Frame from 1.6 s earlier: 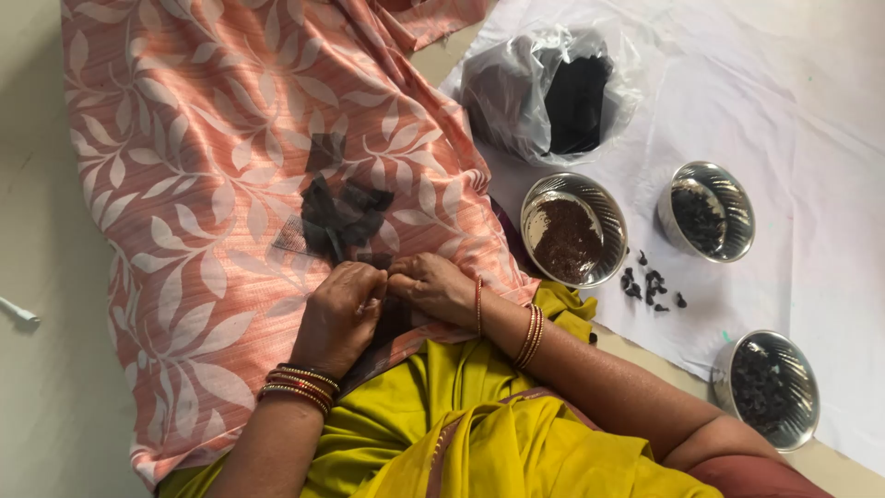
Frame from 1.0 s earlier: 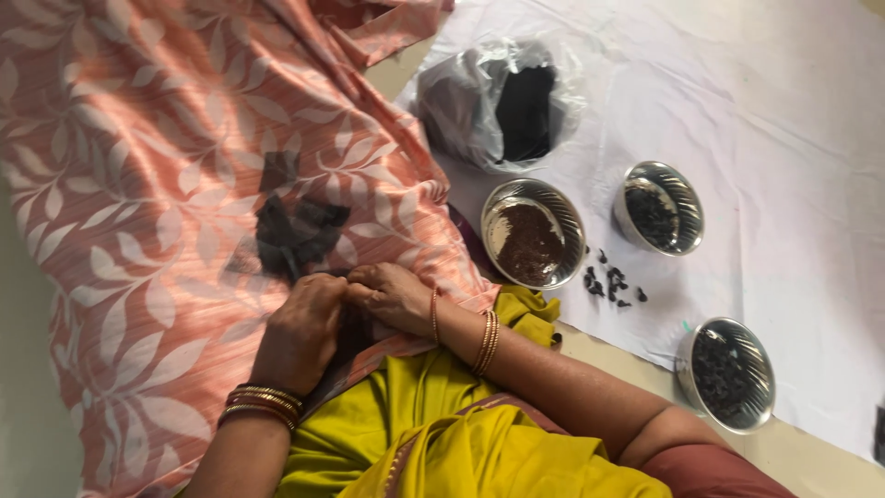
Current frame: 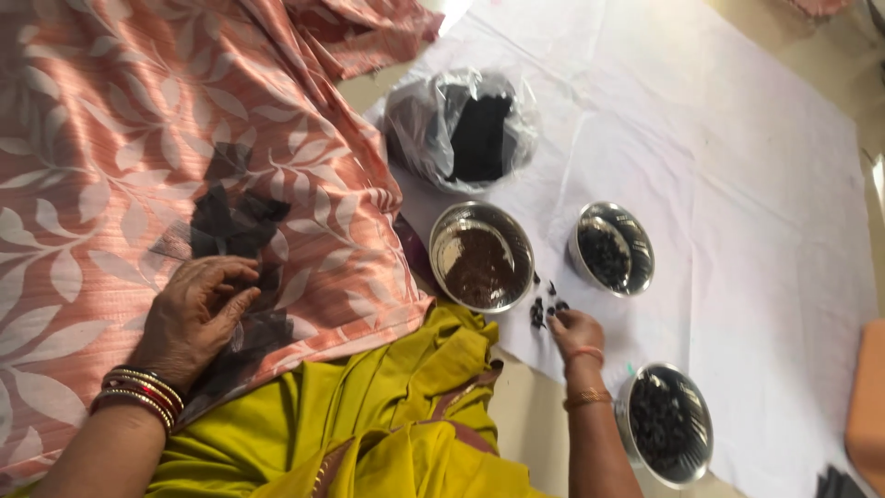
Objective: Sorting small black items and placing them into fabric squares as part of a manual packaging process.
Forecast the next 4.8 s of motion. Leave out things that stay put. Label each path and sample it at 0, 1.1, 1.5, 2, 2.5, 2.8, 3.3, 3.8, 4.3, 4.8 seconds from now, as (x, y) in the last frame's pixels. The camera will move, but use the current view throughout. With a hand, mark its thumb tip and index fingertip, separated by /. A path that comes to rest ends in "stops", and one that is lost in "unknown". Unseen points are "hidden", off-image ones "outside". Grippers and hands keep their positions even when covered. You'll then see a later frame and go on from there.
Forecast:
steel bowl of small black bundles: (613, 249) (627, 268) (603, 260) stops
left hand: (255, 294)/(251, 273) (244, 275)/(243, 262) (241, 280)/(242, 264) (236, 282)/(233, 269) (235, 285)/(232, 269) (236, 287)/(234, 269) (236, 284)/(236, 268) (233, 292)/(234, 272) stops
right hand: (557, 315)/(562, 314) (636, 309)/(629, 314) (613, 289)/(647, 290) (607, 271)/(613, 265) (633, 272)/(636, 268) (639, 269)/(641, 263) (642, 285)/(640, 284) (579, 298)/(598, 287) (646, 250)/(652, 247) (682, 387)/(681, 384)

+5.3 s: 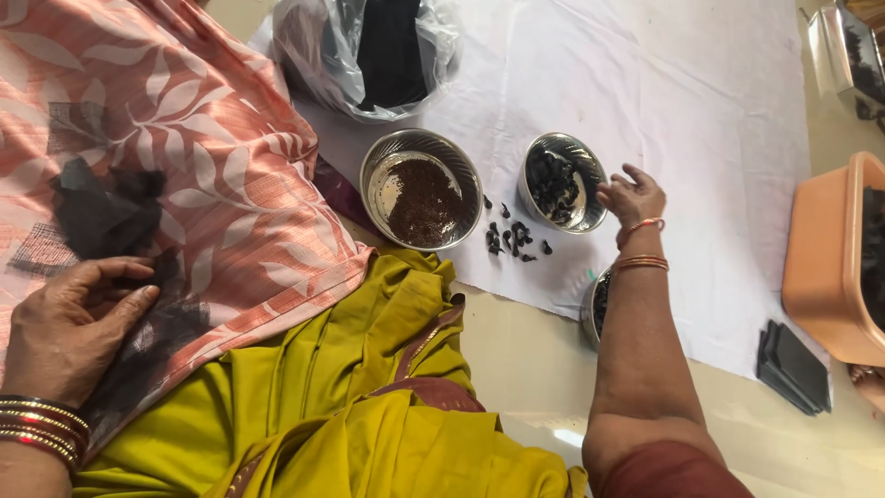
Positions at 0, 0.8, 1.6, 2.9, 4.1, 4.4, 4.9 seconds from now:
left hand: (152, 293)/(147, 275) (157, 287)/(151, 266) (170, 287)/(163, 265) (165, 286)/(158, 264) (173, 286)/(164, 267) (170, 291)/(163, 271) (167, 305)/(161, 286)
right hand: (611, 184)/(620, 169) (624, 301)/(632, 291) (658, 300)/(657, 290) (636, 294)/(635, 295) (635, 293)/(633, 289) (630, 296)/(630, 294) (608, 242)/(609, 255)

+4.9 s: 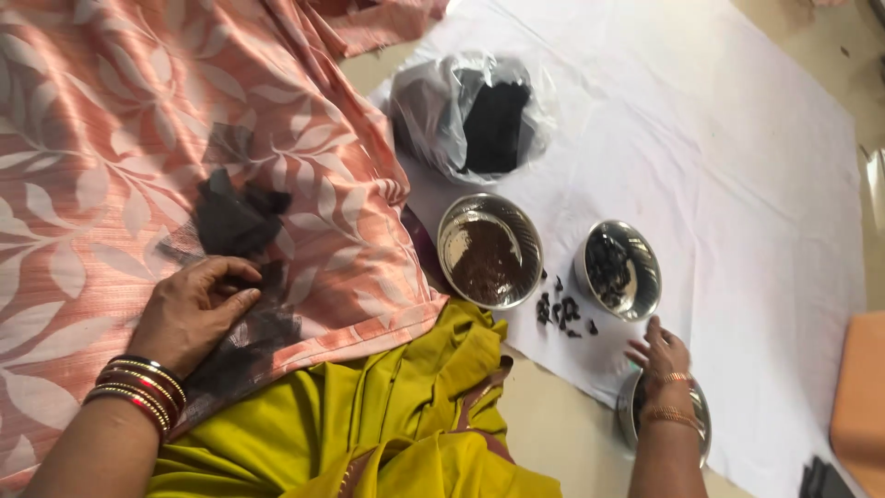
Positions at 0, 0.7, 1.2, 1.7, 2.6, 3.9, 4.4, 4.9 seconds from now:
steel bowl of small black bundles: (618, 270) (618, 246) (353, 287) (336, 287) (352, 292) (404, 270) stops
left hand: (255, 296)/(253, 278) (267, 265)/(257, 251) (295, 328)/(310, 244) (259, 325)/(285, 237) (263, 319)/(299, 247) (343, 320)/(342, 312) (370, 340)/(368, 324) (318, 294)/(306, 291)
right hand: (652, 316)/(649, 330) (655, 291)/(651, 279) (429, 261)/(421, 236) (373, 276)/(353, 250) (374, 320)/(381, 309) (366, 327)/(359, 308) (390, 303)/(380, 294) (385, 342)/(361, 324)

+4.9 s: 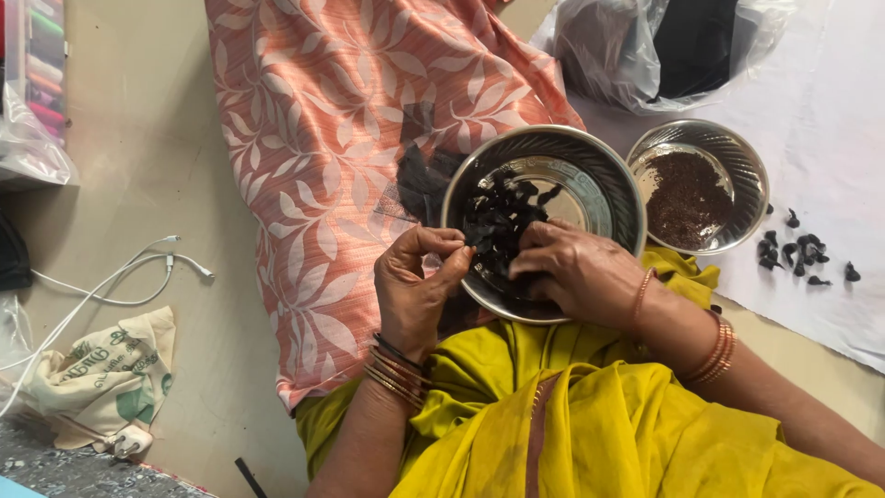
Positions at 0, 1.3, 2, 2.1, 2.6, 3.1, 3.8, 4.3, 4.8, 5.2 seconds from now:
left hand: (467, 254)/(457, 252) (472, 263)/(463, 255) (476, 261)/(466, 253) (478, 262)/(468, 254) (476, 255)/(482, 248) (509, 273)/(502, 270) (508, 273)/(513, 272) (498, 277)/(501, 267) (481, 284)/(507, 242) (516, 285)/(491, 233)
right hand: (533, 294)/(509, 279) (576, 220)/(561, 215) (561, 287)/(539, 281) (558, 281)/(540, 281) (548, 266)/(530, 262) (532, 274)/(521, 262) (534, 275)/(523, 261) (524, 259)/(528, 255) (537, 258)/(534, 235) (615, 208)/(632, 174)

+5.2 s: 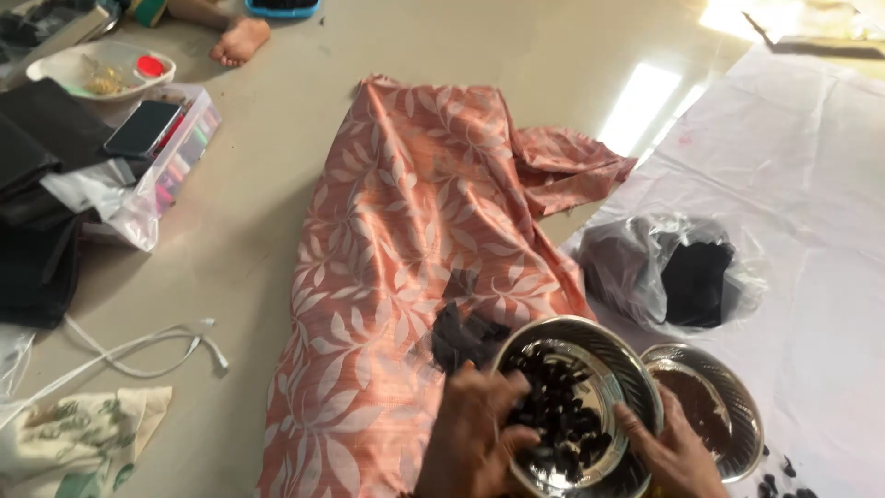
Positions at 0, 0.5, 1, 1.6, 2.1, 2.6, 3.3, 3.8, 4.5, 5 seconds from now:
steel bowl of small black bundles: (575, 409) (497, 353) (501, 349) (497, 346) (497, 346) (493, 346) (493, 342) (506, 325) (808, 324) (796, 352)
left hand: (541, 447)/(530, 392) (470, 384)/(458, 349) (471, 378)/(455, 336) (471, 375)/(453, 334) (471, 375)/(455, 335) (444, 357)/(430, 322) (284, 295)/(329, 260) (310, 303)/(364, 272) (312, 304)/(367, 280) (306, 304)/(362, 281)
right hand: (631, 405)/(647, 379) (555, 357)/(548, 336) (557, 354)/(547, 334) (554, 355)/(545, 333) (553, 356)/(546, 333) (551, 359)/(542, 332) (546, 356)/(542, 328) (562, 344)/(550, 320) (847, 382)/(844, 371) (835, 402)/(821, 391)

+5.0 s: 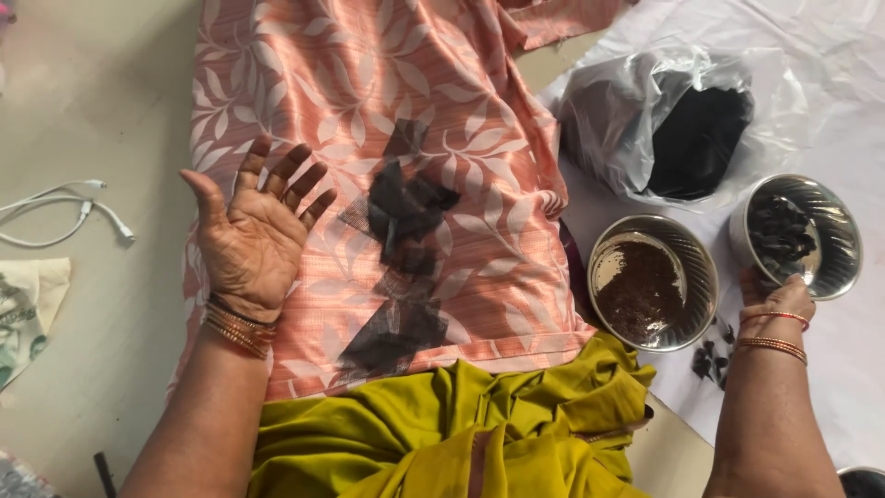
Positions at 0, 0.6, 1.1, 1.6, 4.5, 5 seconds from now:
left hand: (180, 172)/(270, 139) (210, 183)/(283, 146) (222, 193)/(274, 145) (191, 186)/(271, 151) unknown
right hand: (794, 275)/(784, 264) (806, 287)/(776, 285) (768, 353)/(790, 356) (688, 327)/(730, 302) (714, 218)/(717, 209) unknown

